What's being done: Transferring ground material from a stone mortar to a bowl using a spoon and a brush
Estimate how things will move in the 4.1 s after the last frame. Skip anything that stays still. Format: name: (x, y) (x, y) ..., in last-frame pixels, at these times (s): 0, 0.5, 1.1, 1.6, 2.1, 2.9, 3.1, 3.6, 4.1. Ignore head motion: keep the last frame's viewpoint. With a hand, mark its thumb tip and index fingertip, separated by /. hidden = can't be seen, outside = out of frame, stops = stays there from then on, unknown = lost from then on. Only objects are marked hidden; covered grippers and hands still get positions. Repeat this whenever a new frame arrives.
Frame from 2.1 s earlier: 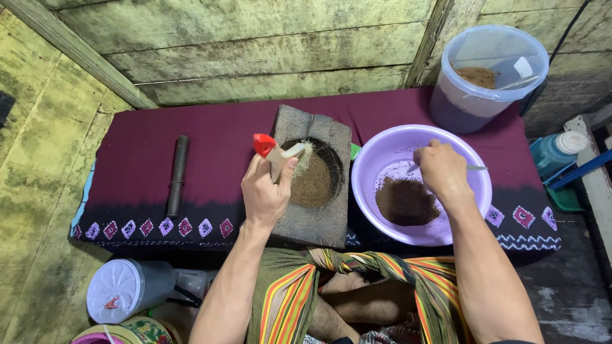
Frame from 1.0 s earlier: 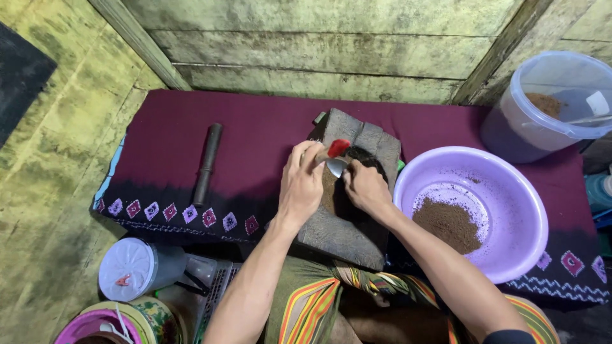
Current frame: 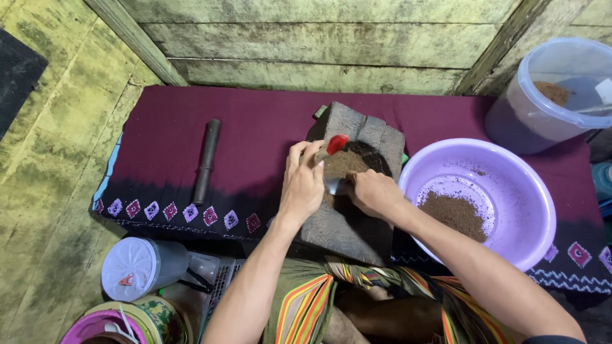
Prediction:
metal spoon: (342, 186) (345, 163) (354, 163) (350, 168) (344, 181) (348, 162) (340, 170) stops
right hand: (352, 186)/(355, 188) (356, 168)/(358, 172) (368, 169)/(368, 174) (360, 173)/(368, 179) (362, 183)/(362, 182) (364, 164)/(355, 156) (354, 174)/(347, 165) (360, 171)/(347, 164) (362, 172)/(356, 174)

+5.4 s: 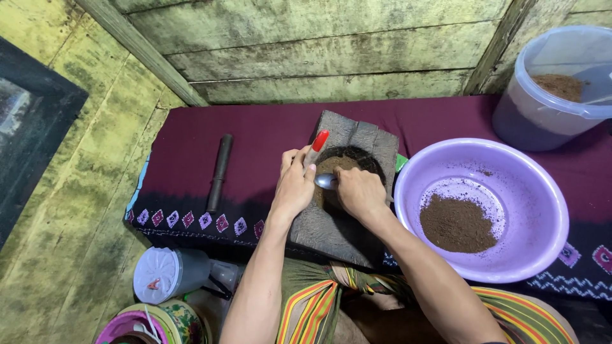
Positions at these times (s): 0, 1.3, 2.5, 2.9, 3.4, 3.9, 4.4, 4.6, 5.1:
metal spoon: (333, 183) (333, 189) (346, 183) (347, 186) (344, 185) (333, 180) (333, 178) (330, 181) (337, 180)
right hand: (347, 178)/(341, 177) (348, 183)/(345, 192) (347, 178)/(340, 174) (345, 184)/(332, 175) (341, 181)/(331, 171) (344, 178)/(332, 169) (343, 176)/(332, 169) (339, 180)/(329, 174) (344, 171)/(338, 172)

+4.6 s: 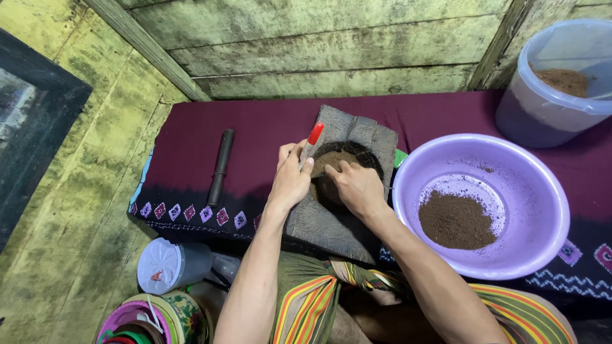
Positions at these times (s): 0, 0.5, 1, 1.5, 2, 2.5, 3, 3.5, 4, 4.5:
metal spoon: (330, 175) (337, 175) (335, 178) (336, 178) (338, 185) (339, 167) (343, 169) (342, 165) (337, 184) (340, 192)
right hand: (339, 174)/(330, 168) (344, 165)/(339, 166) (348, 167)/(342, 171) (345, 173)/(341, 174) (349, 180)/(349, 187) (351, 170)/(345, 167) (355, 167)/(348, 164) (353, 162)/(347, 161) (341, 179)/(335, 185) (345, 184)/(338, 192)

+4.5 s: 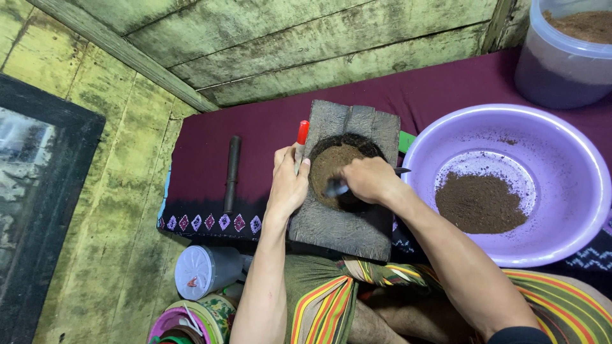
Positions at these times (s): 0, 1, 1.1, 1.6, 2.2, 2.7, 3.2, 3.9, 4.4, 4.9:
metal spoon: (345, 185) (335, 186) (343, 192) (346, 194) (342, 176) (353, 190) (349, 191) (351, 173) (353, 176) (355, 188)
right hand: (348, 177)/(344, 186) (347, 185)/(343, 188) (352, 189)/(349, 191) (354, 186)/(352, 190) (346, 177)/(343, 177) (353, 190)/(352, 193) (348, 184)/(349, 190) (354, 171)/(353, 175) (363, 170)/(356, 174) (364, 184)/(363, 188)

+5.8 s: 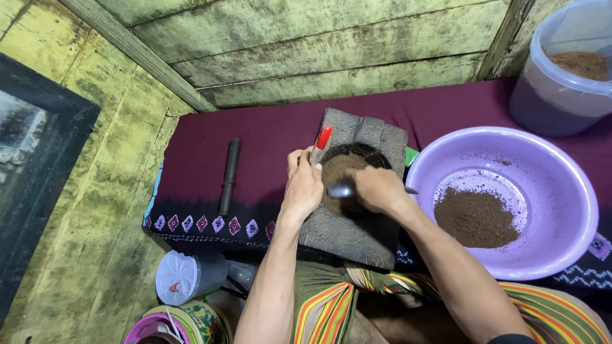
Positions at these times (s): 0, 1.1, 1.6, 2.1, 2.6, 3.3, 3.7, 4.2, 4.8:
paintbrush with red-tipped handle: (317, 154) (310, 152) (302, 162) (351, 203) (353, 168) (331, 167) (376, 202) (389, 208) (416, 197)
metal spoon: (351, 190) (374, 173) (376, 162) (414, 175) (412, 182) (419, 200) (401, 204) (378, 182) (353, 157)
left hand: (318, 167)/(316, 150) (313, 163)/(313, 151) (303, 167)/(306, 150) (363, 227)/(354, 231) (363, 188)/(353, 185) (338, 173)/(334, 159) (385, 216)/(382, 206) (380, 211)/(388, 202) (347, 170)/(342, 151)
right hand: (363, 184)/(353, 182) (381, 167)/(375, 165) (386, 165)/(378, 160) (424, 187)/(423, 177) (410, 189)/(408, 184) (409, 201)/(405, 196) (409, 203)/(401, 193) (397, 231)/(400, 217) (419, 195)/(431, 191)

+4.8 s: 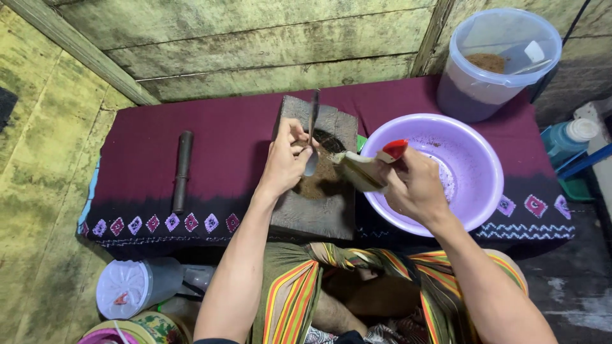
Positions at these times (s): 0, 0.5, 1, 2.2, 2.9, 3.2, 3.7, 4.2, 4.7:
paintbrush with red-tipped handle: (371, 166) (368, 169) (410, 160) (394, 172) (393, 173) (389, 177) stops
metal spoon: (313, 137) (309, 134) (310, 135) (306, 143) (303, 144) (311, 146) (308, 162) (309, 161) (304, 145)
left hand: (307, 150)/(303, 131) (312, 132)/(313, 134) (311, 136)/(316, 132) (309, 145)/(315, 145) (305, 145)/(312, 145) (308, 146)/(312, 148) (306, 162)/(313, 163) (310, 159)/(316, 161) (305, 141)/(312, 144)
right hand: (374, 165)/(383, 160) (353, 180)/(360, 167) (375, 166)/(392, 164) (370, 176)/(373, 171) (369, 178)/(373, 170) (368, 183)/(370, 170) stops

